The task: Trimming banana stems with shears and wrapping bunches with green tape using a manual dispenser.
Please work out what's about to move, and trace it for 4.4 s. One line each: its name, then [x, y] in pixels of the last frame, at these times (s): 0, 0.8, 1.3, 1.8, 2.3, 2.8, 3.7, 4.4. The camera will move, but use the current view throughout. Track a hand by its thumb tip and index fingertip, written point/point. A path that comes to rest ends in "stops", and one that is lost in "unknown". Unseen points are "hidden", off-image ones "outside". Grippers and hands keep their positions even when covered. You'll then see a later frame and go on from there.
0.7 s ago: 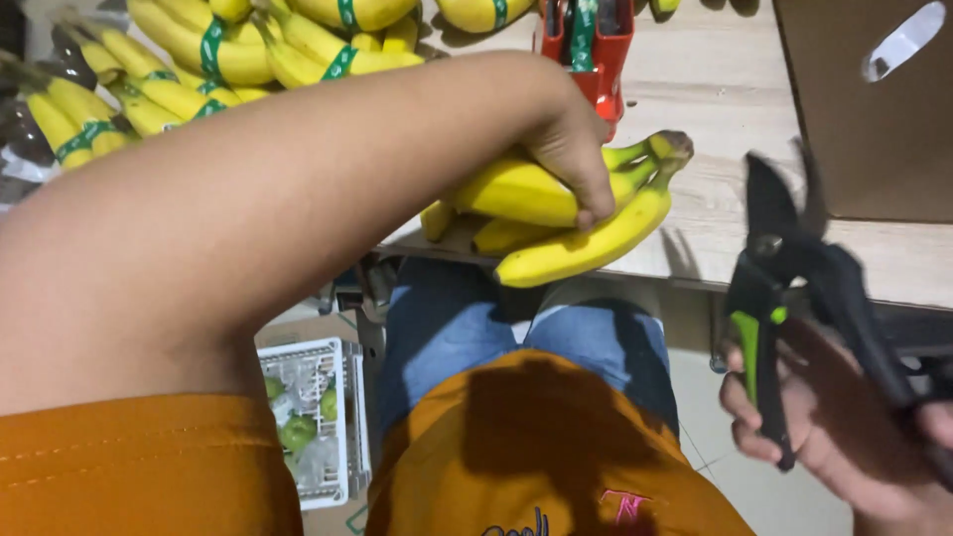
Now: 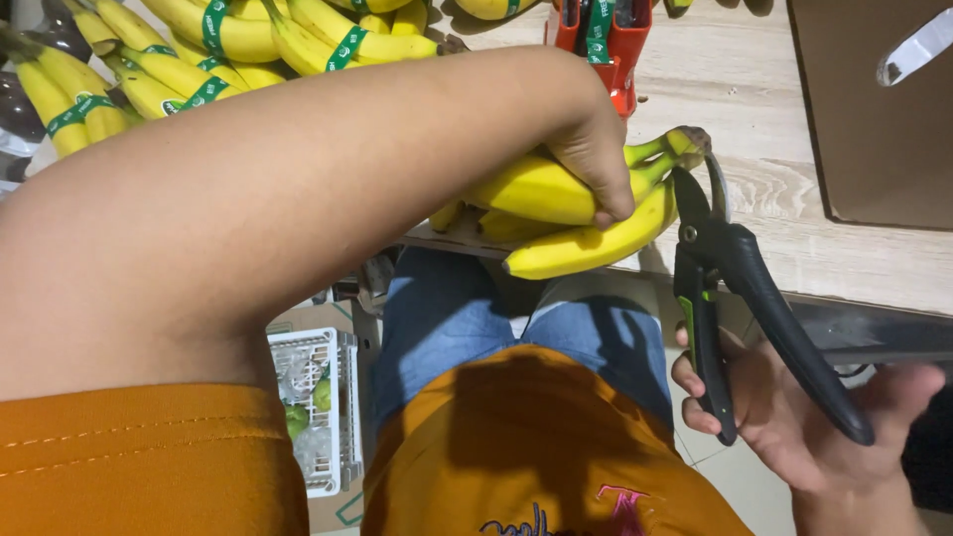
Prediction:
untaped yellow banana bunch with thick brown crown: [573, 205] [574, 204] [578, 207] [576, 216] [581, 205] [576, 207] [572, 206] [580, 229]
black and green pruning shears: [719, 268] [711, 270] [701, 271] [722, 283] [799, 250] [793, 214] [811, 198] [732, 226]
left hand: [607, 225]/[580, 189] [606, 224]/[574, 204] [615, 227]/[570, 216] [597, 235]/[598, 169] [599, 227]/[612, 118] [613, 270]/[609, 152] [608, 274]/[616, 154] [629, 261]/[592, 137]
right hand: [931, 378]/[711, 290] [863, 374]/[720, 292] [799, 398]/[707, 275] [830, 415]/[707, 317] [784, 356]/[863, 231] [818, 315]/[884, 166] [864, 287]/[888, 183] [713, 308]/[827, 203]

